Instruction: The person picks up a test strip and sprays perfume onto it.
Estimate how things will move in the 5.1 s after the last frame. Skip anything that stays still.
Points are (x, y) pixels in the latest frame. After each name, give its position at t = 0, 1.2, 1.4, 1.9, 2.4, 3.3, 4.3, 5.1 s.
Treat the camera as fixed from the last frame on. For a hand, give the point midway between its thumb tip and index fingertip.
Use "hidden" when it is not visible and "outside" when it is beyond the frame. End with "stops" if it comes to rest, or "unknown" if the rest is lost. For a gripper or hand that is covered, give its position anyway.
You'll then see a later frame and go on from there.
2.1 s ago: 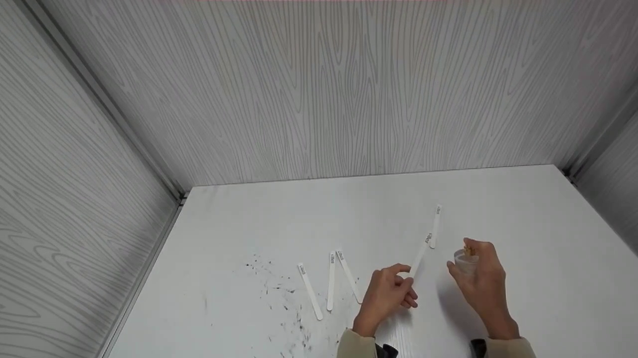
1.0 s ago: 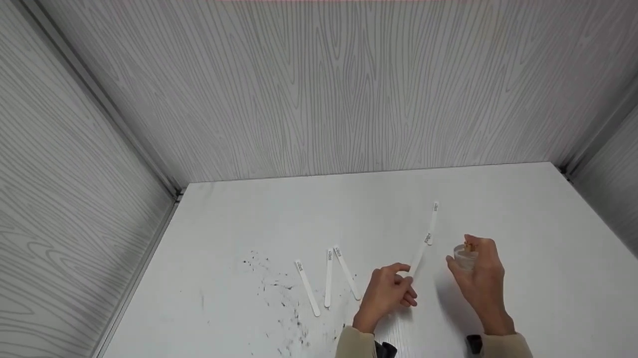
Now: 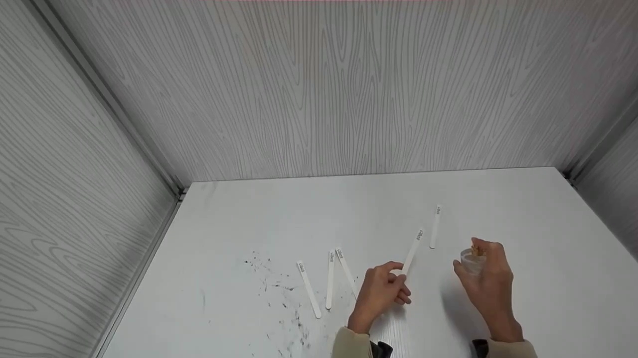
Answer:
white paper test strip: (412, 254) (419, 257) (420, 258) (413, 251) (415, 239) (414, 228) (417, 223) (418, 223)
left hand: (403, 267) (409, 269) (410, 271) (406, 264) (406, 252) (407, 239) (410, 229) (410, 227)

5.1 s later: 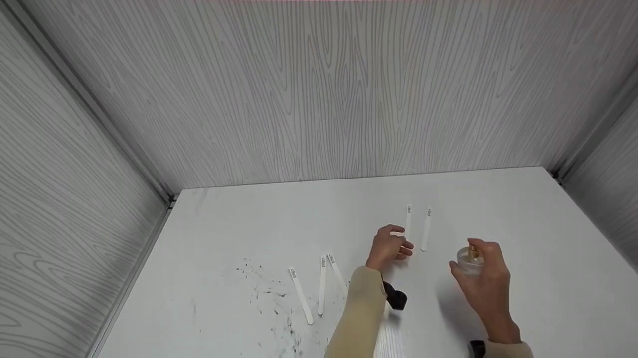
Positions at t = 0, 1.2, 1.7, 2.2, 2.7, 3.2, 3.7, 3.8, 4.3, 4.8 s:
left hand: (400, 230) (384, 236) (375, 242) (366, 247) (353, 255) (339, 264) (331, 271) (330, 272) (331, 270) (335, 260)

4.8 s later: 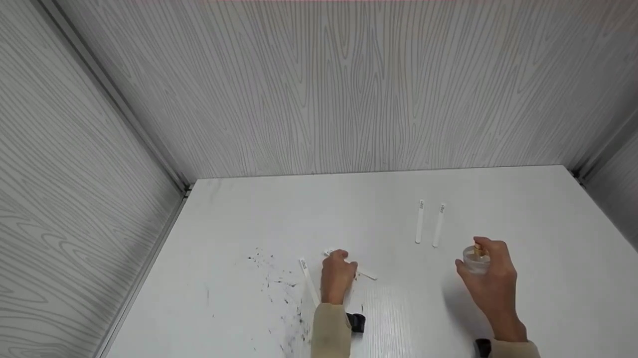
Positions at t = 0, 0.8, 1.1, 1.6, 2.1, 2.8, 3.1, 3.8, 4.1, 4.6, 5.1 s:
white paper test strip: (357, 271) (361, 251) (359, 254) (360, 253) (363, 255) (364, 256) (376, 259) (384, 249) (391, 258) (397, 263) (392, 258)
left hand: (346, 253) (352, 250) (345, 248) (351, 255) (350, 256) (350, 255) (356, 256) (378, 257) (382, 263) (385, 265) (381, 262)

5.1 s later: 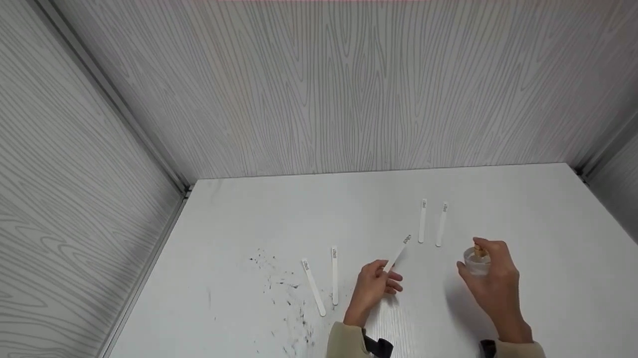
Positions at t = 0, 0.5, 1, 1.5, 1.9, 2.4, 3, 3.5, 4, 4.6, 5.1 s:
white paper test strip: (396, 259) (401, 252) (409, 251) (422, 253) stops
left hand: (385, 262) (392, 264) (401, 268) (412, 274) stops

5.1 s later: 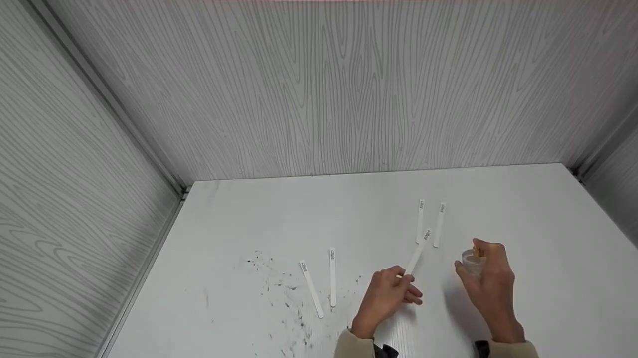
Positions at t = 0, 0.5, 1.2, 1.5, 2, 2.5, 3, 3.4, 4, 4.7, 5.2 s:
white paper test strip: (417, 254) (417, 254) (414, 252) (414, 249) (410, 240) (401, 228) (403, 219) stops
left hand: (411, 275) (411, 275) (409, 273) (409, 268) (405, 259) (399, 248) (397, 240) (399, 236) (403, 231) stops

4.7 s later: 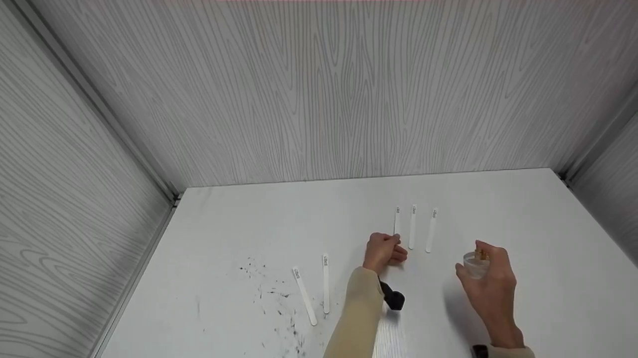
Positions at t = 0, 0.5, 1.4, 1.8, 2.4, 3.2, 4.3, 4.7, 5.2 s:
left hand: (395, 234) (392, 234) (390, 240) (387, 243) (381, 245) (366, 252) (332, 259) (322, 264) (316, 268)

